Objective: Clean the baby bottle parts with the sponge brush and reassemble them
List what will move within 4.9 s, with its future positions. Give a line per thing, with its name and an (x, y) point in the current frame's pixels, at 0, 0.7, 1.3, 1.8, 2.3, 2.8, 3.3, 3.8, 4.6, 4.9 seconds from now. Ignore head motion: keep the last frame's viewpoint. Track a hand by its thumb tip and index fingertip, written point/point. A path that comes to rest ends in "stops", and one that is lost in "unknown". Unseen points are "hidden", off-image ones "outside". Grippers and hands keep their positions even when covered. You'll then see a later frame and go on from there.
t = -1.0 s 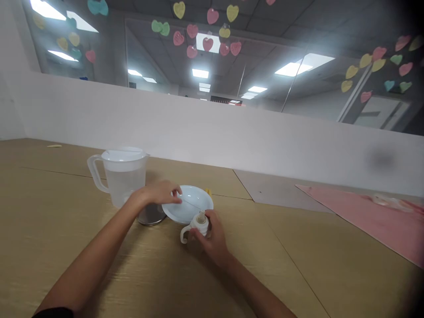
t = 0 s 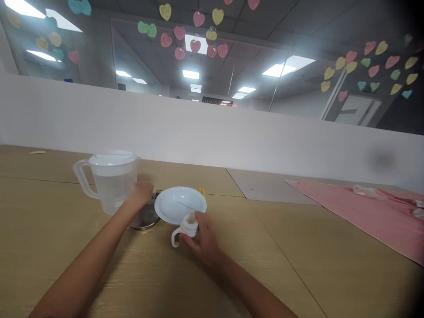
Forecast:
right hand: (181, 235)/(190, 212) (190, 232)/(202, 206) (188, 229)/(193, 208) (187, 230)/(194, 210) (189, 229)/(194, 212) (187, 230)/(192, 213) (186, 230)/(189, 215) (187, 229)/(190, 212) (187, 230)/(193, 211) (186, 231)/(194, 210)

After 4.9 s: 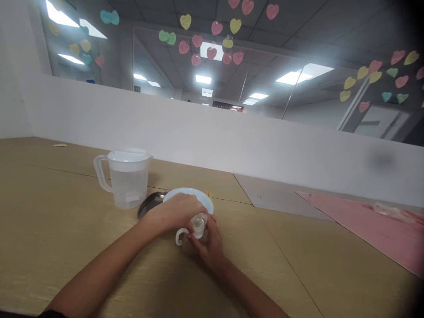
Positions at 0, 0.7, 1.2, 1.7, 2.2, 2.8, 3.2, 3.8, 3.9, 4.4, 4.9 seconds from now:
clear bottle cap: (199, 222) (197, 216) (183, 195) (186, 208) (184, 204) stops
left hand: (193, 228)/(204, 221) (193, 227)/(200, 219) (184, 200)/(181, 192) (183, 219)/(178, 212) (191, 205)/(197, 199) (191, 234)/(204, 220) (190, 234)/(202, 220) (201, 232)/(199, 218) (205, 228)/(199, 215) (193, 217)/(198, 216) (192, 213)/(191, 216)

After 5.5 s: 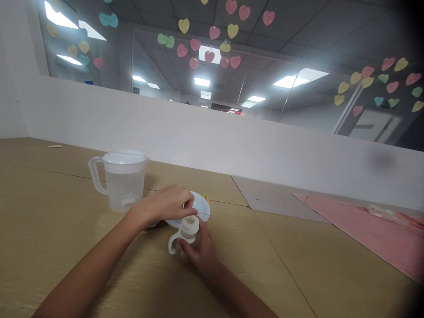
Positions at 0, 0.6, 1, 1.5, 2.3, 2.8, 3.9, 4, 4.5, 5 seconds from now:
white collar with nipple and straw: (190, 223) (189, 200) (189, 182) (198, 203) (193, 192) (192, 193) (194, 198) (193, 198) (193, 198) (194, 201)
left hand: (198, 209)/(184, 212) (192, 185)/(189, 188) (189, 172)/(187, 172) (202, 190)/(197, 193) (195, 180)/(191, 182) (196, 183)/(191, 184) (199, 187)/(194, 188) (199, 187)/(194, 188) (198, 187)/(192, 188) (200, 190)/(194, 192)
right hand: (182, 239)/(191, 216) (182, 239)/(187, 221) (185, 238)/(192, 222) (197, 229)/(193, 209) (205, 217)/(196, 213) (203, 216)/(198, 208) (203, 218)/(199, 211) (203, 218)/(199, 215) (206, 218)/(202, 214) (205, 216)/(202, 206)

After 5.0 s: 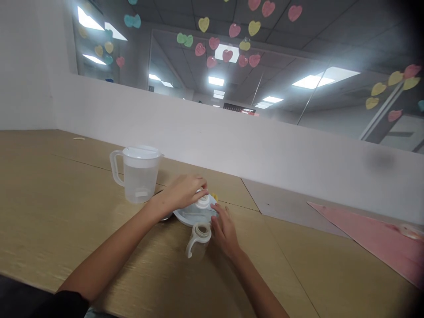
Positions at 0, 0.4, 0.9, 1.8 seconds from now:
white collar with nipple and straw: (203, 201) (215, 212) (217, 217) (220, 211)
left hand: (210, 190)/(204, 192) (219, 206)/(219, 207) (212, 217)/(219, 206) (217, 203)/(224, 204)
right hand: (213, 217)/(210, 207) (211, 218)/(217, 205) (212, 221)/(218, 208) (215, 215)/(223, 202)

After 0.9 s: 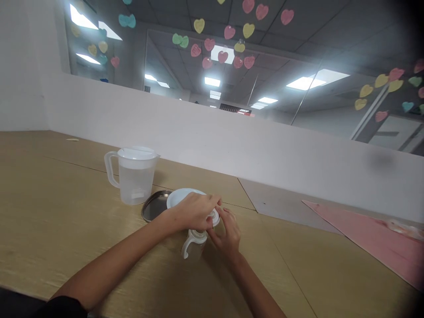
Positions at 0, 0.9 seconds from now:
left hand: (209, 217)/(216, 206) (214, 203)/(220, 203)

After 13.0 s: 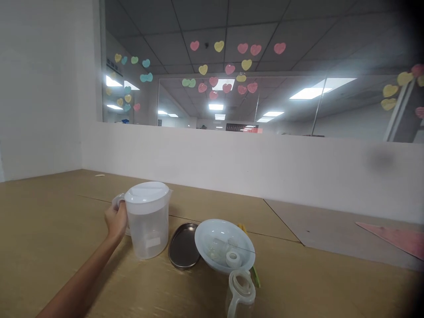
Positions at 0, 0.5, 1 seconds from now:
clear plastic pitcher with lid: (147, 220) (151, 221) (155, 217)
left hand: (124, 200)/(126, 207) (131, 202)/(129, 206) (160, 240)/(158, 246)

